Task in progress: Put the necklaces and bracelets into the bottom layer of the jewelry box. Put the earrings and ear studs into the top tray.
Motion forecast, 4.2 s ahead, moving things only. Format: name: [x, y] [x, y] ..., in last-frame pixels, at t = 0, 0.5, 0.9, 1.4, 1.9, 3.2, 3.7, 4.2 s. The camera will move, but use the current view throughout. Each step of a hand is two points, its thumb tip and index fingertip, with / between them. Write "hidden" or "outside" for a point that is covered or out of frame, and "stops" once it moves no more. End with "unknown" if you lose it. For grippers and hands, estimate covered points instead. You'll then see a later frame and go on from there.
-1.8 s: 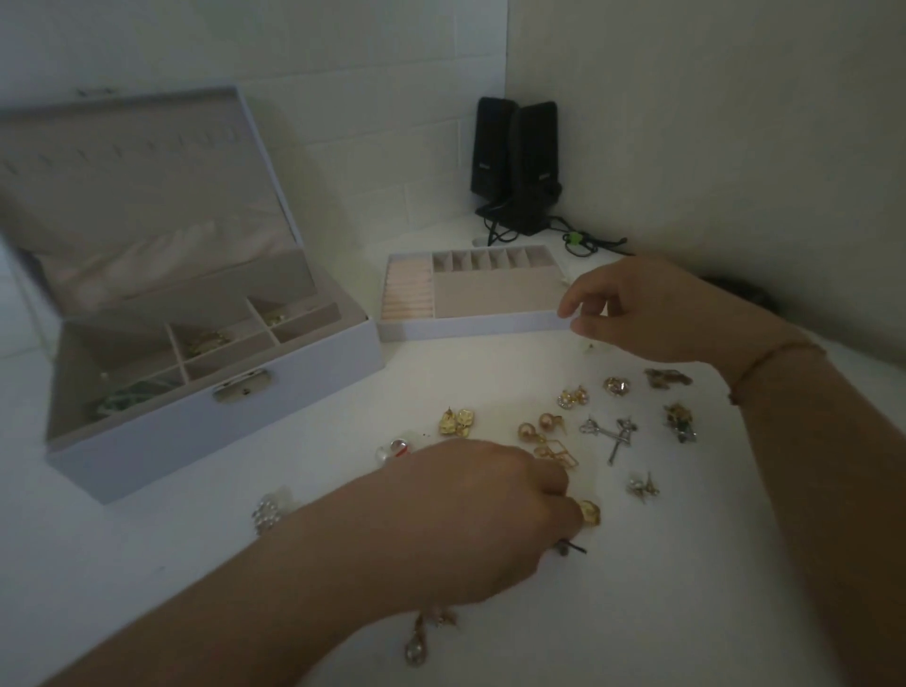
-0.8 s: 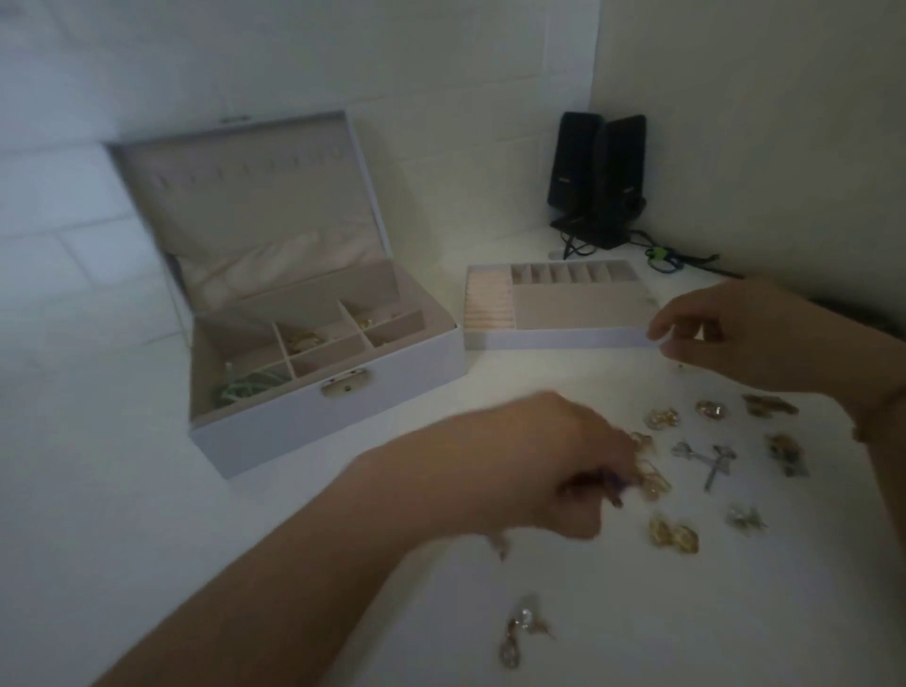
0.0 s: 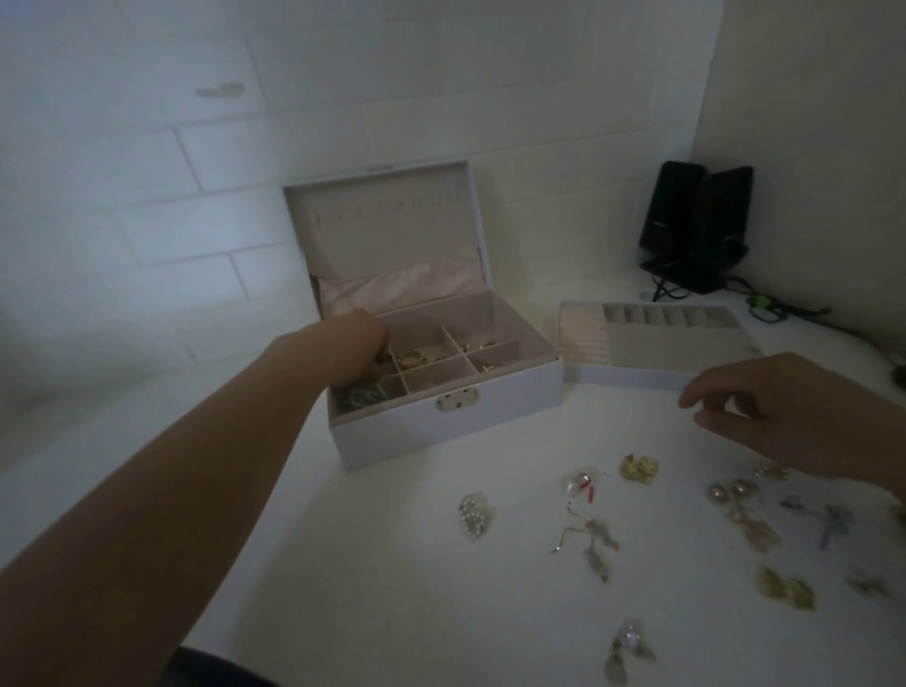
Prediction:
lavender jewelry tray: [658, 341] [658, 341] [658, 341] [667, 352] [684, 380] stops
beige tray cover: [681, 347] [681, 347] [681, 347] [691, 355] [706, 387] [575, 341] stops
small white pearl studs: [873, 424] [873, 424] [873, 424] [873, 424] [873, 424] [873, 424] [853, 425] [756, 339]
left hand: [376, 366]/[373, 365] [449, 337]/[450, 330] [605, 387]/[611, 365] [576, 363]/[587, 365] [604, 393]/[602, 392] [581, 399]/[574, 378] [579, 397]/[572, 381] [572, 397]/[570, 378]
right hand: [696, 423]/[687, 419] [687, 420]/[680, 415] [746, 392]/[733, 360] [757, 379]/[772, 401] [792, 375]/[803, 385] [849, 423]/[853, 426] [821, 440]/[827, 439] [750, 345]/[744, 348]

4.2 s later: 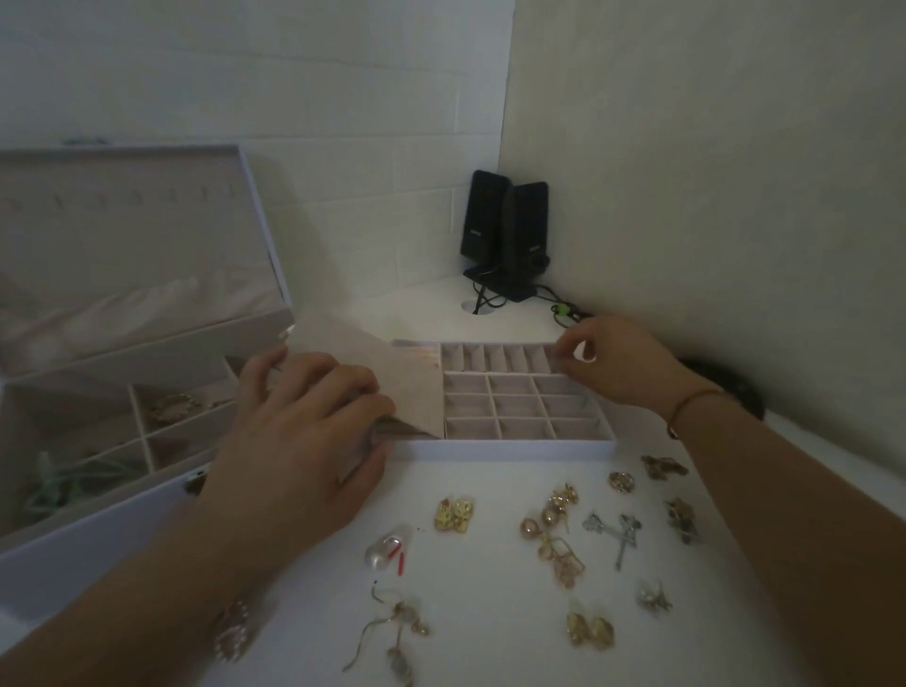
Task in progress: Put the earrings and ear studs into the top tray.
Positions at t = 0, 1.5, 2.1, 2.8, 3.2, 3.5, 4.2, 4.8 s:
small gold hoop earrings: [621, 482] [621, 482] [624, 473] [616, 395] [586, 376] [562, 391] stops
bronze elongated earrings: [662, 467] [662, 467] [662, 467] [662, 467] [662, 467] [662, 467] [663, 468] [545, 385]
left hand: [378, 443]/[379, 416] [384, 441]/[380, 413] [382, 443]/[379, 411] [383, 445]/[381, 414] [379, 445]/[379, 414] [382, 444]/[379, 412] [379, 444]/[379, 409] [390, 465]/[395, 421]
right hand: [556, 355]/[551, 359] [606, 480]/[586, 469] [606, 486]/[619, 484] [617, 396]/[632, 402] [559, 382]/[561, 380] [634, 400]/[641, 402] [650, 463]/[657, 462] [536, 372]/[542, 367]

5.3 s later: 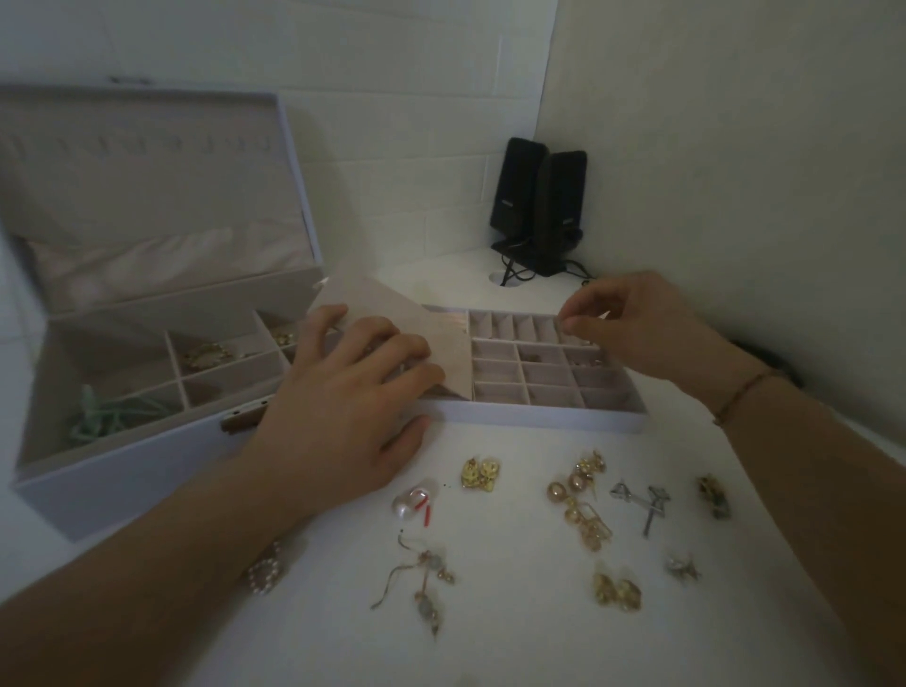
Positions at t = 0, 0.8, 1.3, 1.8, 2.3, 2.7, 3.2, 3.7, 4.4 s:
yellow gold flower earrings: [480, 473] [486, 475] [499, 333] [493, 354] stops
pearl and red earrings: [413, 501] [413, 501] [413, 501] [413, 501] [479, 427] [559, 324] [560, 326] stops
small gold cluster studs: [590, 465] [590, 465] [590, 465] [590, 465] [590, 465] [590, 465] [590, 465] [590, 465] [592, 439]
left hand: [421, 418]/[427, 380] [420, 417]/[426, 379] [417, 419]/[425, 382] [381, 410]/[419, 368] [381, 397]/[419, 374] [385, 397]/[421, 376] [393, 400]/[423, 376] [402, 402]/[422, 376] [405, 401]/[421, 375]
right hand: [563, 318]/[557, 319] [498, 480]/[488, 484] [500, 326]/[494, 326] [393, 514]/[363, 489] [475, 432]/[455, 420] [560, 326]/[557, 317] [573, 323]/[561, 320] [567, 308]/[564, 300] [591, 445]/[570, 437]

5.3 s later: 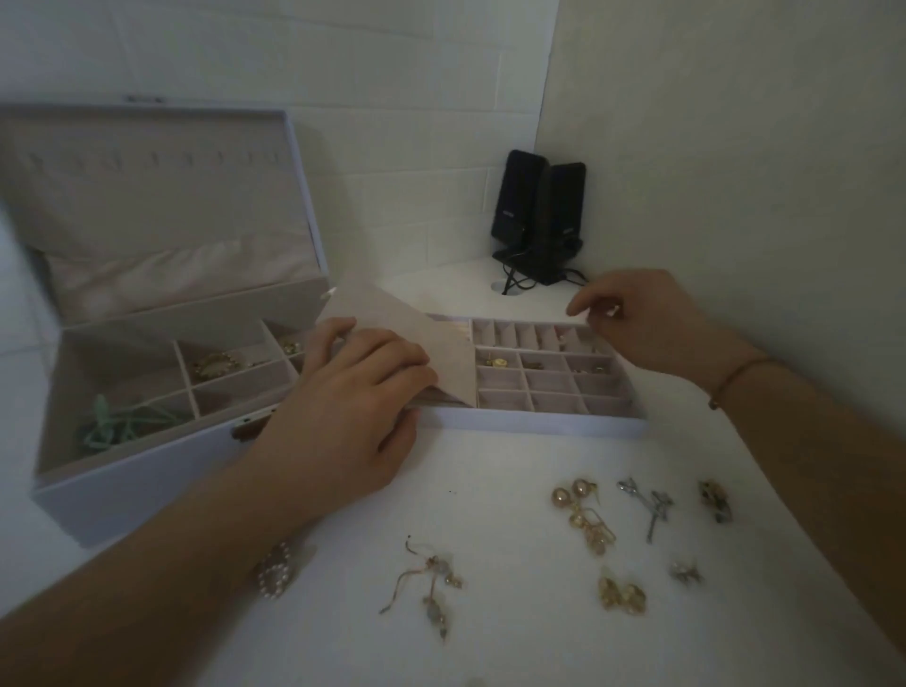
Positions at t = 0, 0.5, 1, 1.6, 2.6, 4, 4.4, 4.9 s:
dark jeweled earrings: [715, 500] [715, 500] [694, 461] [500, 375] [497, 384] stops
rose gold ball studs: [572, 493] [572, 493] [572, 493] [572, 493] [569, 440] [523, 339] stops
silver bar drop earrings: [647, 500] [647, 500] [647, 500] [647, 500] [647, 500] [618, 490] [591, 457] [573, 381]

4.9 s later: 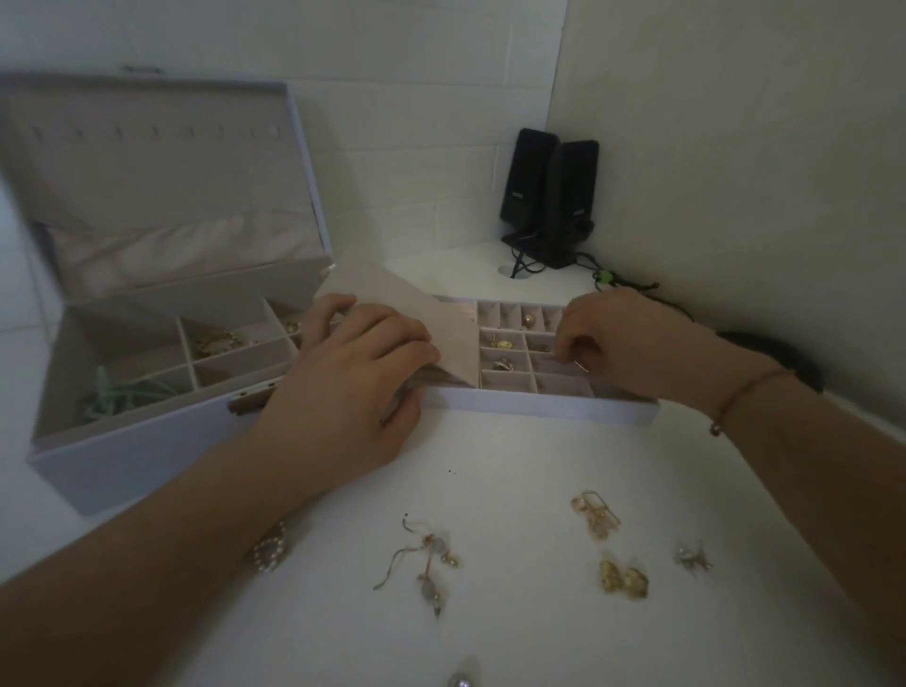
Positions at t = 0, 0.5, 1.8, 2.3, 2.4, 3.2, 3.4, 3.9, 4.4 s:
silver bar drop earrings: [580, 364] [557, 364] stops
gold geometric earring: [602, 520] [602, 520] [597, 517] [611, 351] [609, 354] [610, 365] [610, 368] [611, 379] hidden
gold geometric earring: [586, 503] [586, 503] [586, 499] [578, 490] [578, 490] [610, 369] [612, 369] [616, 379] hidden
gold oval earrings: [623, 578] [623, 578] [623, 578] [623, 578] [623, 578] [623, 578] [623, 578] [612, 594] [561, 332]
right hand: [571, 348]/[554, 358] [584, 355]/[556, 354] [596, 534]/[587, 519] [607, 363]/[604, 357] [608, 360]/[606, 348] [609, 359]/[608, 357] [611, 352]/[609, 349] [602, 640]/[571, 591] [555, 341]/[550, 329]

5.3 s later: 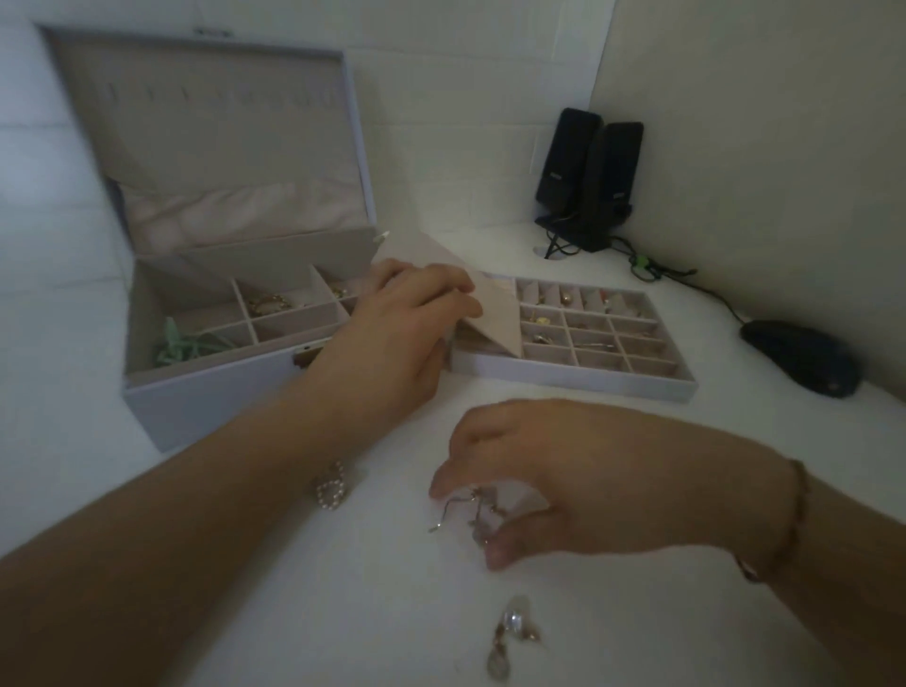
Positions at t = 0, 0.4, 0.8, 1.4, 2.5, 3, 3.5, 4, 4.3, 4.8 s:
long chain dangle earrings: [477, 511] [502, 498] [567, 342] [556, 345] [555, 351] [547, 354] stops
pearl teardrop earrings: [510, 636] [510, 636] [510, 636] [510, 636] [510, 636] [510, 636] [532, 463] [549, 335] [557, 272] [616, 356]
left hand: [430, 325]/[468, 313] [401, 289]/[449, 279] [408, 289]/[452, 282] [420, 303]/[457, 298] [425, 309]/[460, 301] [426, 311]/[462, 304] unknown
right hand: [472, 551]/[420, 485] [478, 508]/[489, 504] [550, 334]/[554, 333] [556, 336]/[553, 338] [560, 346]/[561, 347] [564, 352]/[543, 350] unknown

